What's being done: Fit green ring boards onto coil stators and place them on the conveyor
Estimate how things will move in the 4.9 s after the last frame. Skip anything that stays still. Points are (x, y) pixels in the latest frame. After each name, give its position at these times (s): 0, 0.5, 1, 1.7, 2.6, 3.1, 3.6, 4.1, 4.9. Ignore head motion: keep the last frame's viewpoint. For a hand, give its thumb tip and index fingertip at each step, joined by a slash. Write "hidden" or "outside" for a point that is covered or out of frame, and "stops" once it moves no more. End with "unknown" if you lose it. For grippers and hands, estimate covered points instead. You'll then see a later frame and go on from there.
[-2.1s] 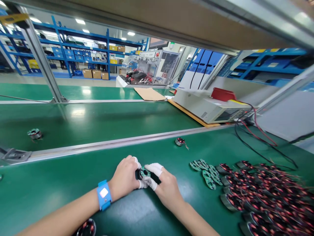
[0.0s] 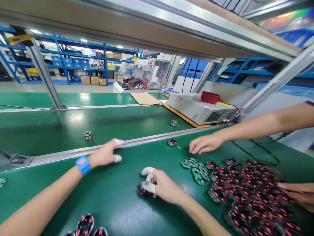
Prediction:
copper coil stator: (145, 189) (144, 179) (137, 173) (139, 177) (131, 179) (129, 180) (129, 178) (127, 180) (129, 178)
green ring board: hidden hidden hidden hidden (141, 167) (140, 157) (142, 166) (130, 178) (132, 173)
green ring board: hidden hidden hidden hidden (135, 165) (144, 166) hidden hidden hidden
left hand: (116, 155)/(121, 142) (131, 184)/(148, 165) (135, 182)/(147, 169) (134, 182)/(145, 175) (123, 182)/(139, 178) (132, 155)/(134, 160) (136, 187)/(130, 172) (135, 185)/(125, 181) (130, 179)/(133, 167)
right hand: (143, 183)/(141, 179) (154, 170)/(152, 172) (142, 180)/(135, 177) (141, 205)/(139, 198) (140, 165)/(140, 161) (141, 156)/(139, 153) (139, 172)/(139, 163) (132, 182)/(127, 171) (133, 183)/(131, 168)

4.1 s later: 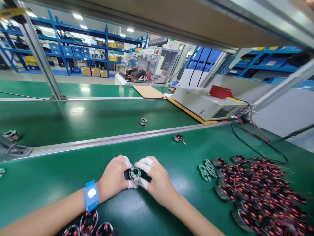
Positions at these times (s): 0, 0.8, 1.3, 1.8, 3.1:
copper coil stator: (132, 174) (135, 173) (137, 176) (137, 176) (135, 173)
green ring board: (135, 172) (140, 170) (145, 169) (146, 171) (143, 167)
left hand: (140, 180)/(130, 175) (135, 174)/(138, 162) (142, 171)/(141, 178) (145, 172)/(143, 179) (138, 183)/(134, 166)
right hand: (137, 177)/(132, 166) (141, 180)/(137, 163) (147, 181)/(141, 162) (150, 185)/(145, 166) (142, 175)/(142, 162)

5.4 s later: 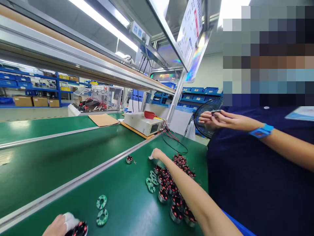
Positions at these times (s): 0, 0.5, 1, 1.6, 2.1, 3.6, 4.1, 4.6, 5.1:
copper coil stator: hidden (79, 227) (81, 226) (78, 228) (81, 222) (78, 221) (70, 223) outside outside
green ring board: (102, 201) (102, 201) (102, 201) (89, 203) (86, 208) (76, 216) (69, 218) outside outside

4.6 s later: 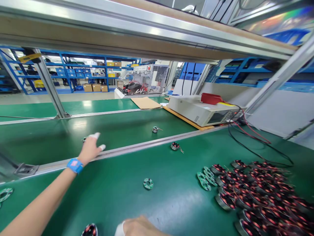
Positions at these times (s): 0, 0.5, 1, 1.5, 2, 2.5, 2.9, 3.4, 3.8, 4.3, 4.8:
copper coil stator: (86, 140) (73, 145) (73, 145) (73, 145) (73, 145) (73, 145) (73, 145) (73, 145) (73, 145) (73, 145) hidden
green ring board: (85, 138) (72, 142) (72, 142) (72, 142) (72, 142) (72, 142) (72, 142) (72, 142) (72, 142) (72, 142) hidden
green ring board: (148, 184) (148, 184) (148, 184) (148, 184) (148, 184) (143, 176) (140, 170) (134, 180) (134, 180) (133, 179) (135, 180)
left hand: (104, 147)/(103, 142) (126, 199)/(140, 174) (130, 196)/(138, 187) (130, 195)/(135, 189) (131, 193)/(135, 188) (133, 173)/(136, 173) (137, 173)/(135, 178) (133, 190)/(129, 185) (134, 190)/(129, 185) (132, 189)/(128, 185) (130, 187)/(132, 194)

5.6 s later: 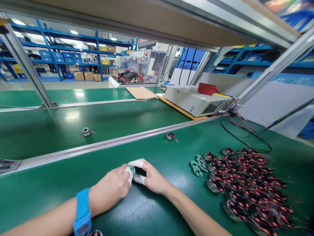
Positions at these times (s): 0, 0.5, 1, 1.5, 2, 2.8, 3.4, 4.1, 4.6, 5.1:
green ring board: (132, 170) (132, 174) (94, 126) (77, 130) stops
copper coil stator: (132, 174) (131, 177) (94, 128) (78, 133) stops
copper coil stator: hidden hidden hidden (130, 166) (127, 172) (130, 172) (130, 171) (129, 172) (132, 173) (132, 173)
green ring board: hidden hidden hidden hidden hidden hidden hidden hidden (172, 161) (135, 157)
left hand: (124, 179)/(126, 182) (127, 179)/(129, 181) (105, 127)/(104, 126) (131, 176)/(133, 150) (133, 183)/(132, 176) (135, 182)/(132, 173) (133, 178)/(130, 171) (132, 180)/(133, 169) (124, 162)/(130, 159) (134, 166)/(131, 166)
right hand: (133, 179)/(127, 166) (144, 203)/(138, 189) unknown

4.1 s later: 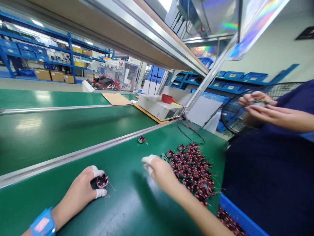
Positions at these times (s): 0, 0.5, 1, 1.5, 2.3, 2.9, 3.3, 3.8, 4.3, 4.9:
copper coil stator: (102, 181) (104, 181) (104, 181) (100, 181) (101, 181) (102, 180) (93, 184) (88, 185) (25, 148) outside
green ring board: hidden (136, 164) (92, 167) (89, 178) (87, 178) (95, 175) (79, 184) (77, 184) (24, 145) outside
copper coil stator: hidden hidden hidden hidden hidden hidden outside outside outside (110, 187)
left hand: (105, 189)/(106, 177) (95, 172)/(103, 166) (107, 173)/(104, 174) (110, 182)/(101, 184) (99, 187)/(103, 181) (101, 185)/(103, 194) (110, 187)/(109, 179) (111, 188)/(109, 184) (42, 142)/(33, 141) (106, 202)/(113, 170)
right hand: (145, 169)/(139, 168) (141, 162)/(138, 161) (108, 173)/(108, 160) (105, 184)/(102, 172) (105, 184)/(102, 171) (110, 181)/(105, 170) (108, 173)/(108, 176) (112, 173)/(109, 178) outside (112, 196)/(112, 185)

